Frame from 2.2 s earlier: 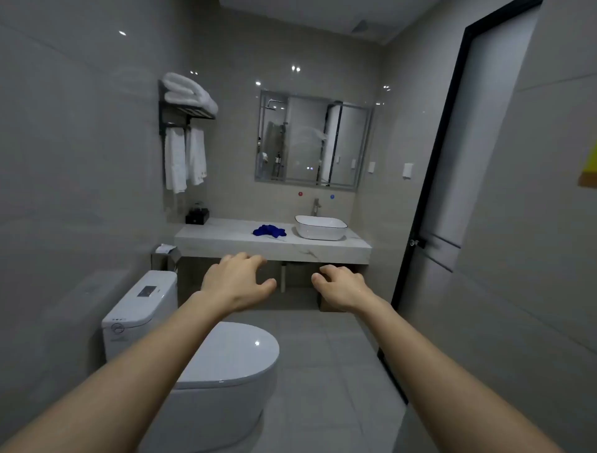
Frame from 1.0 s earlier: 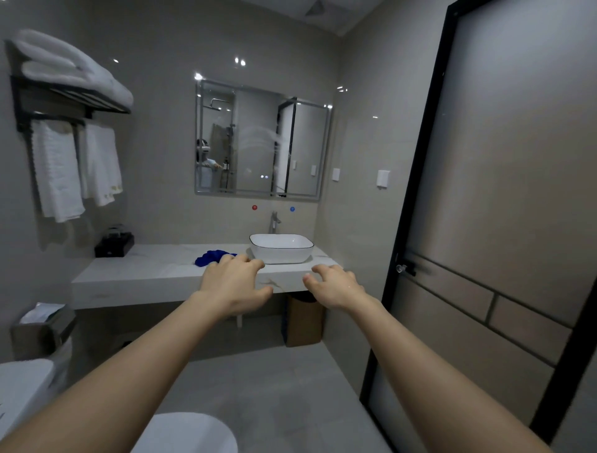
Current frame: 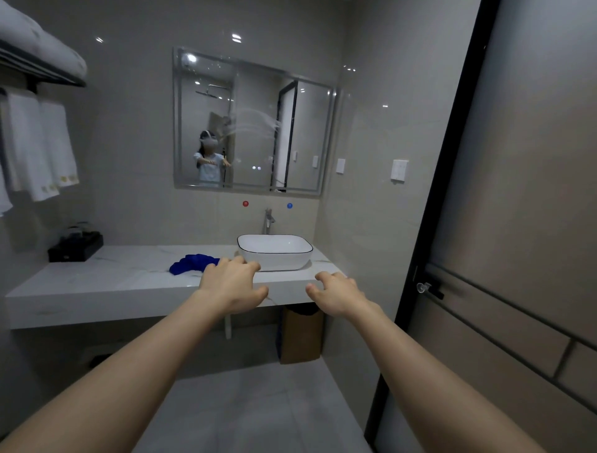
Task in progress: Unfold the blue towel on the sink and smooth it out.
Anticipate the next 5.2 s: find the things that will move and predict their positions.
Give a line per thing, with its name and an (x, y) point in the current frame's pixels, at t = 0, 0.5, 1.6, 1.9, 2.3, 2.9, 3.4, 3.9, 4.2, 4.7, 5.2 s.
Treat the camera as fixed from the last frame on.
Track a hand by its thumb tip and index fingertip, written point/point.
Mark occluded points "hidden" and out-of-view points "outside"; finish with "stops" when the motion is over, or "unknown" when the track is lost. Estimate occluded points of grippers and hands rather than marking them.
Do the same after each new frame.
blue towel: (194, 263) (194, 263) (194, 263) (194, 263) (194, 263) (194, 263) (194, 263) (194, 255) (193, 253) (190, 233) (189, 221)
left hand: (267, 281)/(261, 260) (270, 251)/(264, 243) (258, 225)/(249, 221) (237, 222)/(230, 217) (210, 223)/(204, 220) (201, 239)/(196, 240) (193, 255)/(189, 255) (190, 264)/(188, 260) (187, 262)/(187, 256) (192, 231)/(196, 234) (190, 214)/(194, 218)
right hand: (309, 282)/(316, 275) (300, 253)/(307, 250) (272, 222)/(273, 221) (247, 219)/(248, 219) (217, 223)/(219, 222) (205, 240)/(207, 243) (201, 255)/(203, 257) (200, 263)/(203, 260) (199, 259)/(200, 259) (195, 235)/(198, 234) (201, 220)/(202, 227)

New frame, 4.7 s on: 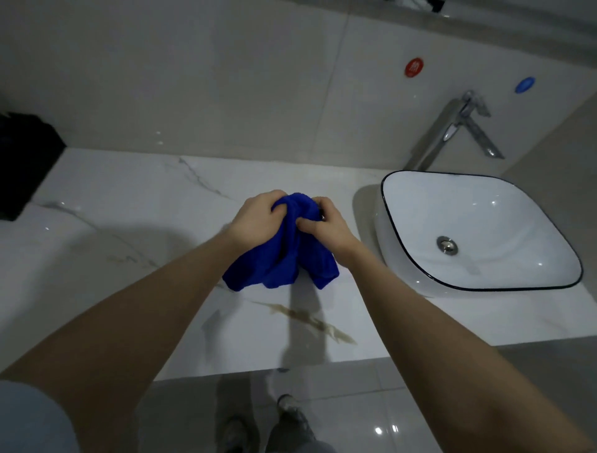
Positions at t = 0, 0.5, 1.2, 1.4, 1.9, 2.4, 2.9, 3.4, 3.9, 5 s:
blue towel: (285, 248) (286, 227) (295, 213) (289, 209) (294, 239) (271, 248) (270, 269) (271, 262) (271, 256) (269, 221)
left hand: (280, 202)/(290, 208) (282, 151)/(292, 168) (308, 284)/(294, 263) (279, 231)/(278, 241) (310, 203)/(315, 191) (257, 199)/(268, 188) (234, 251)/(211, 224) (218, 240)/(237, 199) (218, 215)/(200, 181) (178, 139)/(174, 127)
right hand: (289, 221)/(297, 207) (318, 175)/(314, 197) (353, 122)/(324, 131) (341, 137)/(322, 145) (325, 232)/(316, 240) (308, 268)/(314, 264) (317, 262)/(313, 229) (337, 257)/(328, 219) (350, 229)/(356, 213) (370, 156)/(371, 152)

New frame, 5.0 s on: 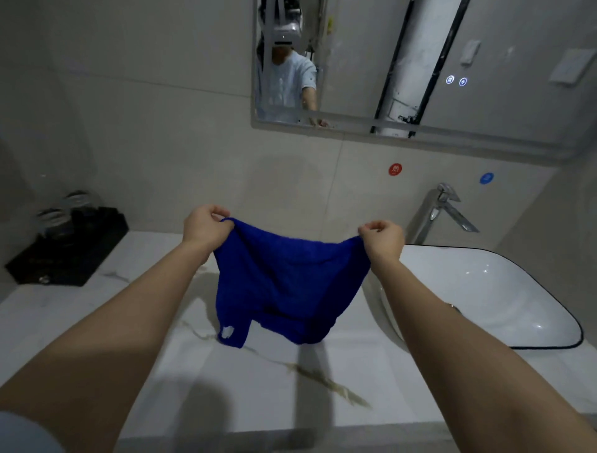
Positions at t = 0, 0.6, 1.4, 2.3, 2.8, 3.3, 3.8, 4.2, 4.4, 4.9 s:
blue towel: (287, 280) (287, 302) (291, 265) (286, 285) (296, 277) (282, 293) (283, 290) (297, 254) (307, 236) (315, 359)
left hand: (229, 220)/(227, 212) (225, 252)/(235, 252) (226, 192)/(231, 190) (221, 233)/(244, 224) (218, 214)/(230, 210) (216, 234)/(236, 223) (200, 242)/(214, 240) (210, 184)/(231, 175) (211, 174)/(235, 167) (238, 370)/(259, 355)
right hand: (362, 229)/(363, 227) (369, 273)/(360, 271) (379, 219)/(375, 212) (374, 248)/(363, 232) (390, 239)/(378, 231) (383, 249)/(374, 238) (392, 255)/(383, 252) (384, 193)/(376, 188) (393, 184)/(383, 177) (391, 380)/(377, 376)

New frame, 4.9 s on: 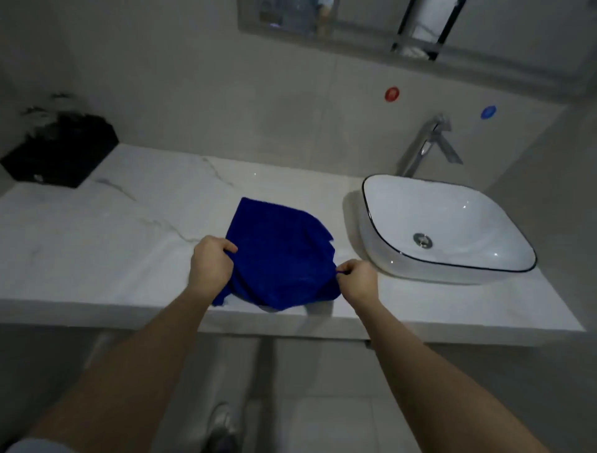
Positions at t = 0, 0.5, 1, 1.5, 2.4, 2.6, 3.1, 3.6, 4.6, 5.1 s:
blue towel: (280, 254) (272, 263) (268, 258) (270, 260) (264, 265) (264, 264) (263, 267) stops
left hand: (210, 255)/(231, 247) (223, 281)/(227, 278) (223, 261)/(216, 249) (239, 247)/(236, 243) (216, 243)/(210, 254) (209, 256)/(204, 262) (207, 243)/(196, 249) (200, 248)/(201, 241) (227, 212)/(226, 202) (230, 218)/(230, 211)
right hand: (345, 276)/(334, 273) (328, 287)/(324, 289) (302, 264)/(304, 254) (299, 246)/(301, 240) (269, 217)/(271, 210) (256, 207)/(257, 203) (244, 205)/(246, 208) (243, 215)/(238, 213) (242, 216)/(241, 220) (229, 216)/(234, 209)

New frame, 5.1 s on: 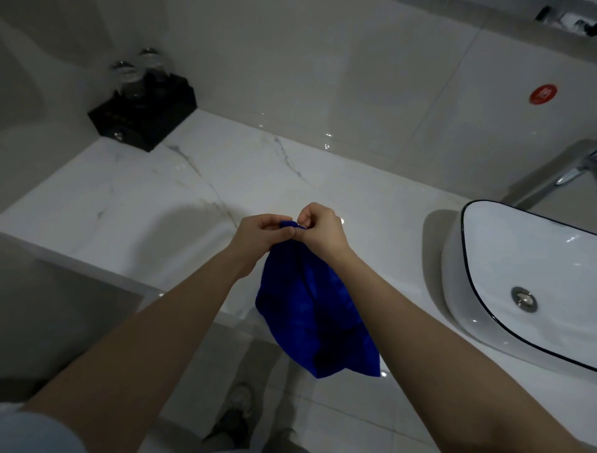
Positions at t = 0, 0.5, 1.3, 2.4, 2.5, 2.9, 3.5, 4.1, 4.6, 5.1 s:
blue towel: (312, 304) (313, 305) (302, 212) (331, 190) (340, 191) (357, 197) (371, 213) (361, 214) (353, 214) (349, 178)
left hand: (292, 232)/(294, 222) (281, 226)/(290, 223) (325, 86)/(342, 91) (320, 173)/(321, 167) (325, 174)/(324, 163) (338, 196)/(337, 192) (309, 209)/(314, 206) (268, 213)/(272, 203) (248, 153)/(254, 153) (243, 65)/(261, 66)
right hand: (291, 229)/(299, 225) (289, 237)/(290, 234) (342, 184)/(361, 188) (386, 72)/(384, 75) (402, 50)/(400, 52) (459, 51)/(456, 53) (498, 94)/(490, 96) (517, 121)/(504, 122) (518, 148)/(505, 153) (514, 126)/(534, 111)

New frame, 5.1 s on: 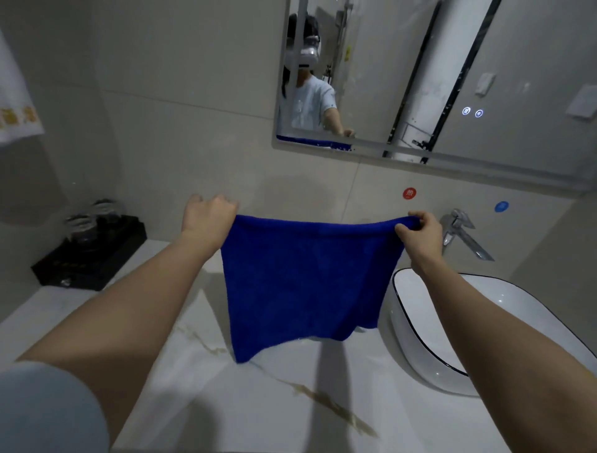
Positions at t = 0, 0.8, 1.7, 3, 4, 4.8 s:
blue towel: (306, 278) (311, 265) (310, 250) (322, 387) (291, 372) (295, 373)
left hand: (211, 215)/(224, 212) (233, 203)/(232, 205) (234, 192)/(229, 201) (229, 282)/(232, 283) (236, 299)/(232, 291) (229, 423)/(213, 401)
right hand: (398, 225)/(405, 214) (414, 209)/(412, 207) (406, 212)/(402, 212) (452, 307)/(431, 292) (350, 306)/(350, 297) (369, 425)/(371, 418)

